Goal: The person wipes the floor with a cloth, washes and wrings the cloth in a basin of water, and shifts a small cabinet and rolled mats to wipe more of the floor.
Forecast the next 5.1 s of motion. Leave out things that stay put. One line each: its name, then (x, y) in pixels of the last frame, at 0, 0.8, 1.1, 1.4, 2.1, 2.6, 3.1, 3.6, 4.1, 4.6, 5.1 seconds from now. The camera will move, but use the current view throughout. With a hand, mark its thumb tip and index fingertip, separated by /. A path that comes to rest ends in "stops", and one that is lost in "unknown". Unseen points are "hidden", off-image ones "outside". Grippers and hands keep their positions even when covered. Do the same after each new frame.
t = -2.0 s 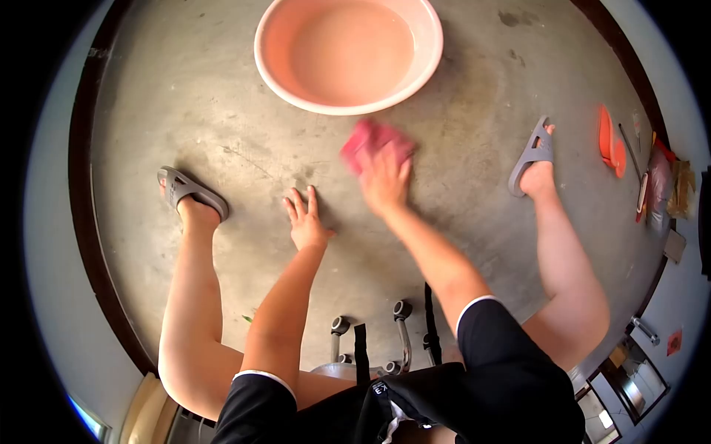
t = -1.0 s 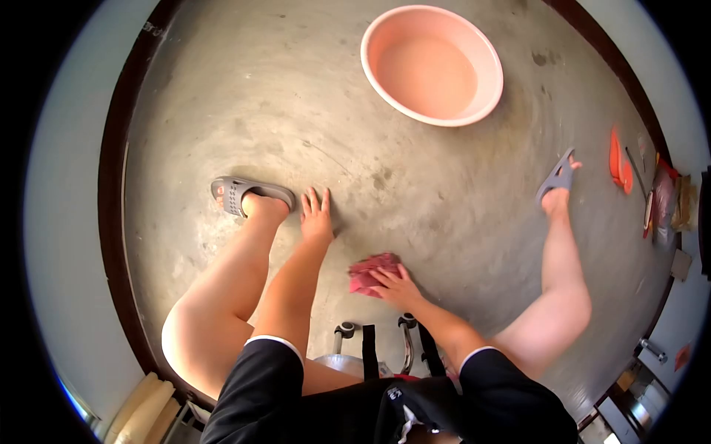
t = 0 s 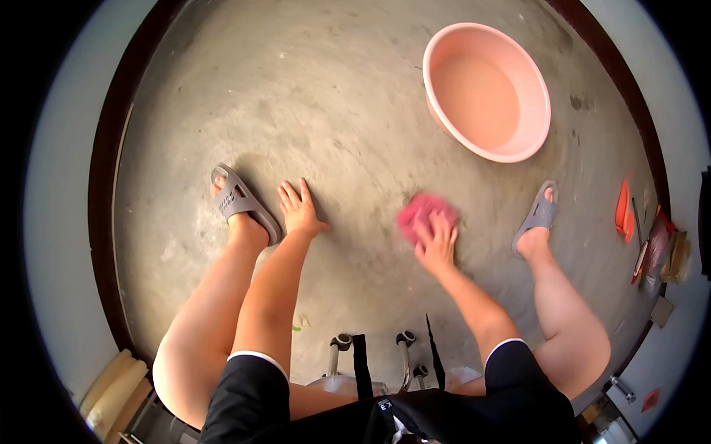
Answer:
pink cloth: (427, 218) (418, 189) (394, 70) (322, 134) (362, 143) (400, 110) (345, 251) (362, 100) (371, 248) (359, 280) (476, 160)
pink plastic basin: (485, 92) (485, 92) (485, 92) (485, 92) (485, 92) (485, 92) (485, 92) (485, 92) (485, 92) (485, 92) (511, 92)
right hand: (419, 244)/(417, 223) (413, 215)/(411, 190) (373, 84)/(383, 63) (327, 161)/(316, 146) (368, 165)/(359, 145) (401, 116)/(407, 100) (356, 268)/(343, 266) (349, 121)/(353, 103) (386, 245)/(375, 241) (367, 283)/(358, 281) (502, 137)/(498, 142)

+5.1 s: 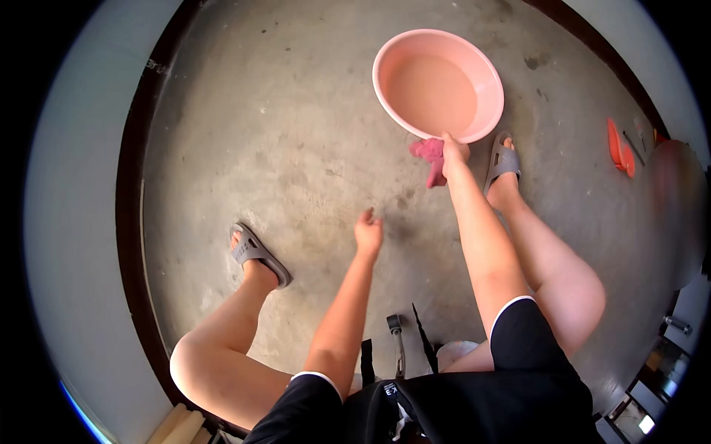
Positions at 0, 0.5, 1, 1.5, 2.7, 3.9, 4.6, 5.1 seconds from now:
pink cloth: (430, 159) (403, 200) (362, 272) (372, 279) (430, 224) (422, 242) (399, 255) (340, 296)
pink plastic basin: (438, 87) (416, 121) (352, 189) (336, 206) (343, 187) stops
left hand: (379, 219)/(371, 208) (372, 253)/(366, 244) (342, 264)/(336, 257) (339, 272)/(333, 265) (359, 285)/(326, 262) (357, 281)/(325, 257) (355, 276)/(327, 254) (318, 294)/(294, 271)
right hand: (444, 130)/(445, 135) (417, 173)/(425, 171) (367, 245)/(374, 241) (377, 257)/(367, 261) (428, 239)/(432, 230) (428, 251)/(429, 242) (405, 258)/(410, 250) (349, 295)/(341, 291)

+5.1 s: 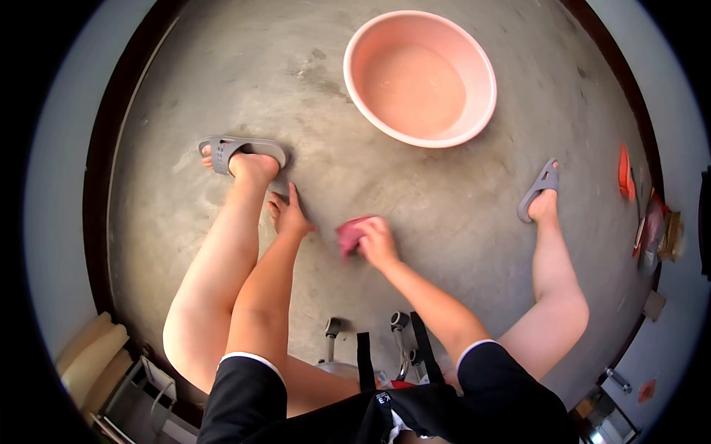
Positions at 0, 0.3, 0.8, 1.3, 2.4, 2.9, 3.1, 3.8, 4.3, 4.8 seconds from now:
pink cloth: (353, 235) (458, 170) (351, 225) (345, 242) (376, 251) (372, 260) (410, 239) (356, 154) (300, 114) (352, 98)
left hand: (314, 229)/(289, 185) (312, 231)/(292, 185) (311, 230)/(291, 185) (314, 234)/(292, 185) (344, 241)/(376, 234) (343, 266)/(340, 254) (347, 261)/(343, 247) (280, 215)/(246, 183) unknown
right hand: (366, 237)/(357, 228) (443, 167)/(457, 164) (370, 220)/(358, 209) (359, 255)/(348, 247) (395, 250)/(375, 241) (401, 246)/(402, 238) (428, 228)/(435, 219) (349, 170)/(348, 147) (298, 137)/(283, 117) (342, 99)/(351, 79)

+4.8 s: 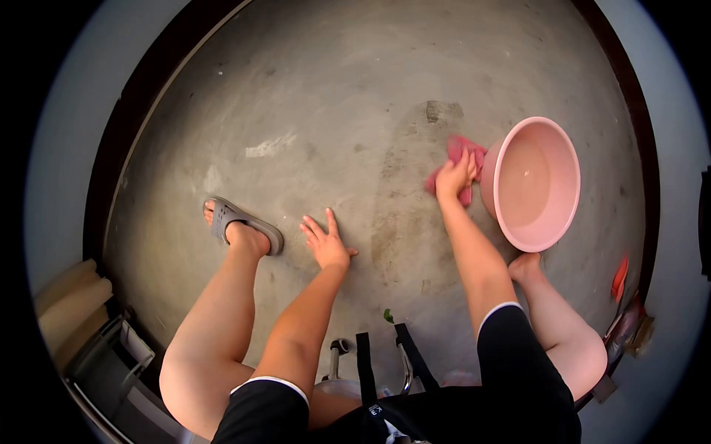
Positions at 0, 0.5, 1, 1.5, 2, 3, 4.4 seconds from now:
pink cloth: (460, 166) (386, 258) (421, 211) (465, 205) (403, 282) (457, 219) (382, 212)
left hand: (353, 253)/(327, 209) (353, 253)/(327, 209) (353, 254)/(327, 209) (354, 253)/(329, 208) (354, 247)/(331, 212) (336, 290)/(327, 274) (300, 274)/(292, 264)
right hand: (450, 162)/(466, 147) (386, 278)/(373, 269) (406, 230)/(406, 212) (465, 226)/(460, 209) (410, 288)/(405, 283) (450, 224)/(460, 206) (391, 218)/(393, 198)

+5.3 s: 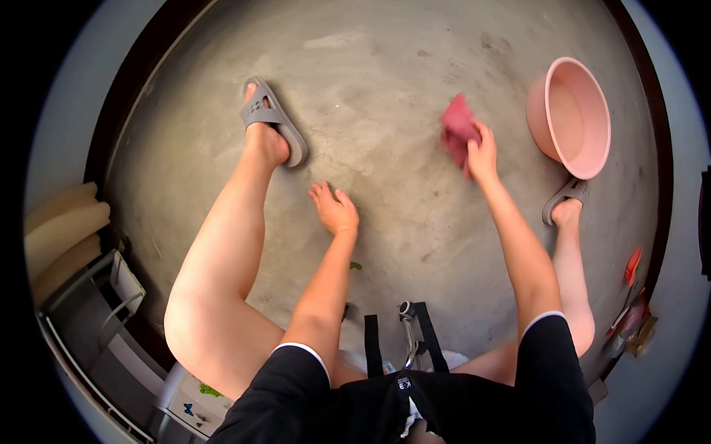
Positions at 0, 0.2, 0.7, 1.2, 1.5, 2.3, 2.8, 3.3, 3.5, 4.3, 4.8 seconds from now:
pink cloth: (459, 131) (434, 119) (468, 171) (409, 269) (524, 176) (545, 173) (514, 186) (467, 261) (449, 267) (491, 223) (469, 192)
pink plastic basin: (571, 118) (571, 118) (571, 118) (571, 118) (571, 118) (578, 125) (556, 131) (510, 187) (486, 188) (490, 209) (490, 209)
left hand: (338, 191)/(323, 182) (340, 192)/(323, 183) (343, 187)/(322, 183) (391, 209)/(377, 192) (402, 213)/(389, 193) (450, 223)/(436, 213) (459, 237)/(445, 224) (454, 257)/(439, 242) (443, 262)/(427, 251) (447, 205)/(445, 195) (464, 205)/(461, 178)
right hand: (473, 141)/(472, 121) (427, 139)/(421, 124) (481, 190)/(482, 168) (420, 262)/(410, 256) (523, 194)/(528, 180) (571, 161)/(560, 163) (535, 171)/(534, 172) (494, 237)/(488, 239) (469, 244)/(464, 243) (534, 212)/(531, 207) (477, 202)/(476, 183)

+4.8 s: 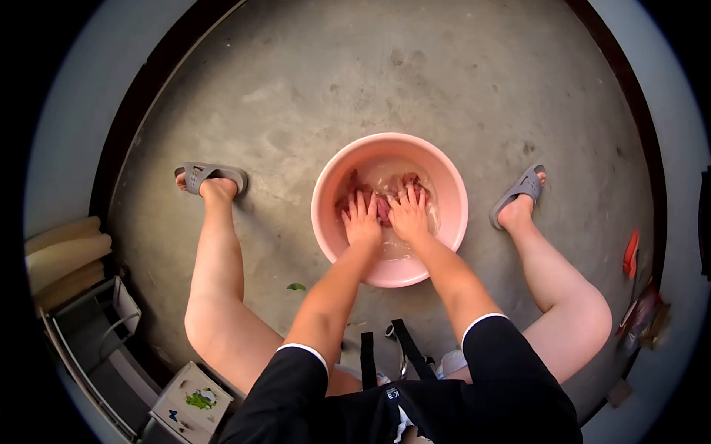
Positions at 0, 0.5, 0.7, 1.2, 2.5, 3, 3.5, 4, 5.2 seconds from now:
pink cloth: (382, 203) (375, 203) (368, 206) (377, 210) (378, 207) (361, 232) (384, 208) (373, 205) (398, 232)
left hand: (379, 217)/(371, 192) (359, 178)/(377, 188) (370, 191)/(376, 193) (357, 214)/(344, 209) (355, 220)/(358, 220) (361, 203)/(376, 213) (347, 207)/(350, 210) (359, 200)/(374, 202) (363, 215)/(347, 207)
right hand: (392, 212)/(389, 194) (369, 192)/(372, 191) (353, 215)/(364, 221) (386, 230)/(378, 210) (400, 235)/(394, 213) (345, 248)/(353, 235) (416, 201)/(432, 194) (374, 228)/(376, 204) (448, 199)/(448, 207)

